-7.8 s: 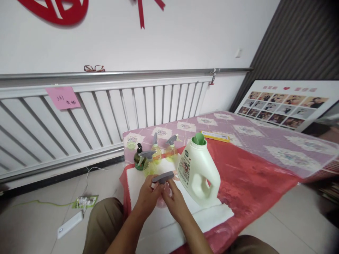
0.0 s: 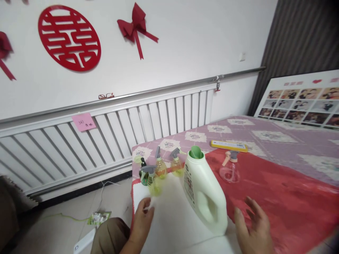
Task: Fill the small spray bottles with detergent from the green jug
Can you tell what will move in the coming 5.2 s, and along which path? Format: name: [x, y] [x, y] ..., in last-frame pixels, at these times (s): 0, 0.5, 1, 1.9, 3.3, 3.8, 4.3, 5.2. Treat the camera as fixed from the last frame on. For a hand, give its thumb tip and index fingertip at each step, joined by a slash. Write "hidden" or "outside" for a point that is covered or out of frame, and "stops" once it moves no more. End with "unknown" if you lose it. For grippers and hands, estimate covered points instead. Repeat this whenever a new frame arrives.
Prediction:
ribbed yellow-green spray bottle: [155, 186] [155, 185] [154, 186] [147, 181] [149, 199] [152, 206] [154, 212] [160, 213]
grey spray head with pale green trigger: [148, 170] [149, 170] [148, 170] [141, 171] [147, 180] [147, 189] [149, 193] [159, 188]
left hand: [153, 206]/[151, 200] [158, 187]/[147, 178] [159, 188]/[147, 178] [149, 174]/[154, 191] [159, 199]/[155, 189] unknown
right hand: [235, 207]/[248, 196] [177, 239]/[169, 228] [181, 230]/[177, 228] [174, 171]/[175, 187] [149, 185]/[149, 181] [150, 195]/[153, 185] [147, 197]/[147, 190] [156, 194]/[157, 187]

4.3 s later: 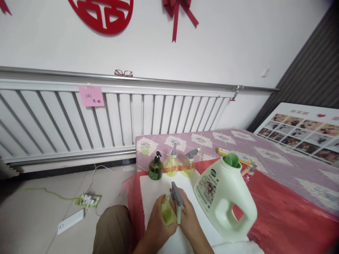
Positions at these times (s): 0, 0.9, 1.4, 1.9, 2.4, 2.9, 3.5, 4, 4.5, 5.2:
ribbed yellow-green spray bottle: [168, 211] [175, 213] [174, 213] [174, 212] [175, 213] [176, 214] [176, 215] [173, 211] stops
grey spray head with pale green trigger: [177, 195] [184, 191] [183, 190] [172, 184] [163, 179] [152, 187] stops
left hand: [173, 222]/[165, 196] [173, 229]/[167, 200] [173, 229]/[167, 200] [174, 230]/[167, 201] [174, 231]/[169, 202] [174, 234]/[171, 203] [173, 231]/[168, 202] [173, 226]/[167, 200] [172, 222]/[165, 199] [172, 221]/[165, 198]
right hand: [171, 198]/[169, 189] [179, 196]/[175, 187] [173, 197]/[176, 187] unknown

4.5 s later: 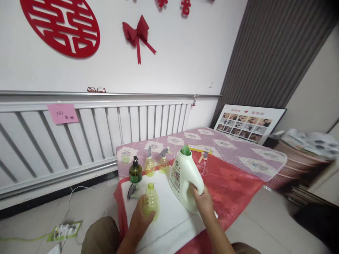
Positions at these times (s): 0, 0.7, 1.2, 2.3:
ribbed yellow-green spray bottle: [150, 201] [151, 202] [151, 204] [156, 195]
left hand: [151, 211]/[145, 195] [151, 212]/[145, 195] [150, 213]/[144, 197] [157, 203]/[150, 186]

